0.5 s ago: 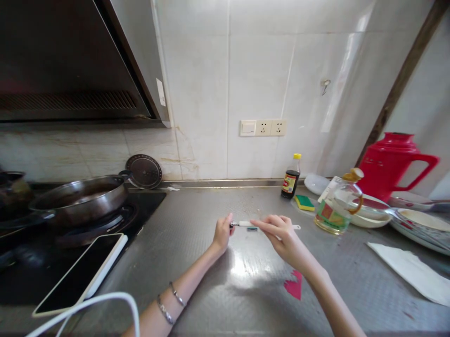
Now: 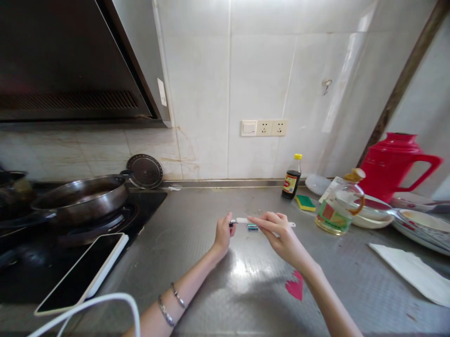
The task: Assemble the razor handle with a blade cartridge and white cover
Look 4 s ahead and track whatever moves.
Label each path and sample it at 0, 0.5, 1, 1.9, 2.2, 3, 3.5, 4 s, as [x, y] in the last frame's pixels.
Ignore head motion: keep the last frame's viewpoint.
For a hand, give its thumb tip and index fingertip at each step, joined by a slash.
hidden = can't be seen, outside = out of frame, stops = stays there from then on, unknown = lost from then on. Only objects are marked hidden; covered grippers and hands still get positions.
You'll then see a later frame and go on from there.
white toothbrush: [262, 223] [258, 222] [263, 216] [247, 212] [251, 212] stops
left hand: [231, 213]/[232, 233] [231, 213]/[232, 233] [224, 207]/[229, 224] [230, 218]/[233, 221] [229, 218]/[231, 221] [232, 220]/[234, 224] stops
right hand: [259, 227]/[245, 217] [257, 225]/[244, 216] [260, 218]/[250, 210] [240, 211]/[234, 207] [244, 211]/[238, 208] stops

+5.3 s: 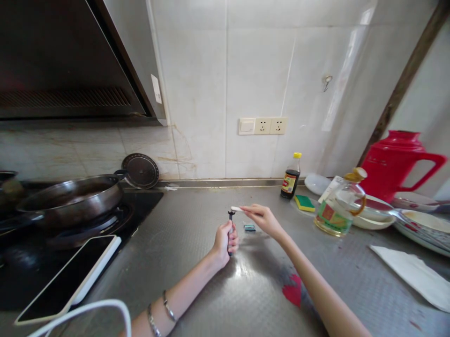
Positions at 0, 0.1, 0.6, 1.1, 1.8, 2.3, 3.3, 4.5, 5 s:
black and silver razor handle: [231, 229] [231, 229] [231, 230] [229, 231] [233, 230] [232, 229] [229, 228] [227, 229] [216, 220]
white toothbrush: [250, 213] [248, 214] [255, 209] [253, 232] [250, 243] [248, 246] [242, 252] [254, 220] [249, 222]
green razor blade cartridge: [249, 227] [249, 227] [249, 227] [245, 207] [238, 200] [239, 197] [247, 227] stops
left hand: [233, 219]/[234, 227] [233, 219]/[234, 227] [235, 218]/[235, 226] [239, 224]/[233, 232] [242, 223]/[235, 233] [242, 223]/[235, 233] [239, 221]/[233, 229] [234, 222]/[230, 227] [224, 211]/[221, 217]
right hand: [245, 212]/[239, 209] [245, 213]/[239, 210] [251, 208]/[246, 203] [245, 224]/[244, 214] [247, 233]/[244, 229] [246, 232]/[243, 230] [239, 239]/[237, 237] [248, 220]/[249, 216] [248, 218]/[251, 229]

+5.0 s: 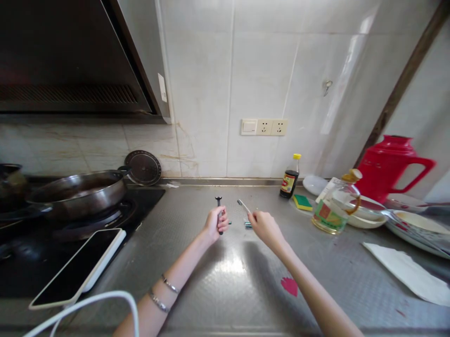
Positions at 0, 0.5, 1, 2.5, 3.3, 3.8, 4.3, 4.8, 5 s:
black and silver razor handle: [219, 215] [220, 216] [222, 218] [227, 197] [225, 190] [226, 190] [225, 188] [236, 187] [240, 190]
white toothbrush: [251, 217] [238, 240] [239, 239] [240, 235] stops
green razor blade cartridge: [247, 223] hidden hidden [245, 195] [240, 184] [241, 184] [241, 176] [243, 170] [241, 171]
left hand: [226, 207]/[223, 213] [228, 208]/[225, 214] [229, 210]/[226, 216] [240, 193]/[235, 194] [238, 183]/[232, 189] [238, 182]/[232, 189] [228, 177]/[230, 184] [242, 187]/[240, 186] [247, 190]/[244, 188]
right hand: [249, 215]/[252, 225] [238, 228]/[240, 231] [237, 225]/[242, 229] [248, 197]/[247, 199] [243, 187]/[238, 185] [245, 187]/[239, 186] [247, 177]/[244, 178] [249, 172]/[246, 173] [248, 173]/[244, 174]

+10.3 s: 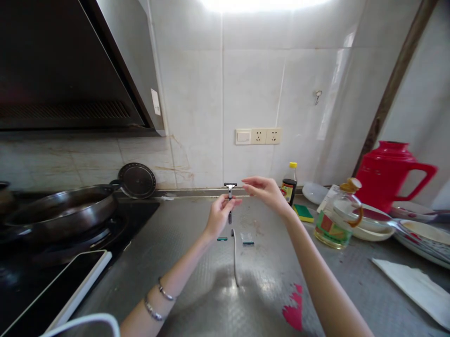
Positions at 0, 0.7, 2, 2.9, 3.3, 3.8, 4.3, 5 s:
black and silver razor handle: [230, 204] [226, 209] [229, 243] [223, 247] [223, 250] stops
green razor blade cartridge: [231, 184] [220, 187] [226, 228] [221, 231] stops
green razor blade cartridge: [222, 239] [222, 239] [221, 239] [221, 221] [226, 222] [231, 225] [233, 226] [235, 228]
left hand: [236, 199]/[236, 199] [233, 200]/[225, 200] [217, 238]/[217, 244] [217, 221]/[220, 224] [222, 222]/[224, 225] [227, 227]/[229, 226] [229, 228]/[230, 229] [231, 232]/[231, 234]
right hand: [244, 187]/[241, 184] [225, 215]/[229, 219] [231, 247]/[234, 252] [223, 250]/[226, 251] [237, 220]/[233, 223] [236, 227]/[233, 227] [238, 227]/[234, 225] [240, 227]/[236, 226]

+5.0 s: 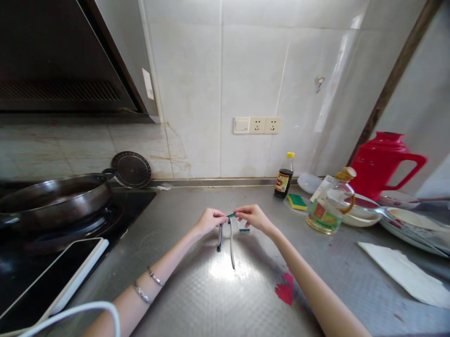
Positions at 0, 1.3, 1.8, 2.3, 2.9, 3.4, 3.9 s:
green razor blade cartridge: [231, 215] [234, 210] [232, 208] [230, 212] [241, 217] [244, 225] [242, 226]
left hand: [228, 219]/[228, 222] [227, 211]/[228, 215] [231, 214]/[232, 218] [229, 214]/[228, 219] [225, 209]/[226, 213] stops
right hand: [237, 215]/[232, 213] [235, 212]/[235, 212] [233, 212]/[233, 212] [233, 214]/[232, 213] [246, 218]/[246, 219] [248, 226]/[248, 226] [248, 226]/[247, 227]

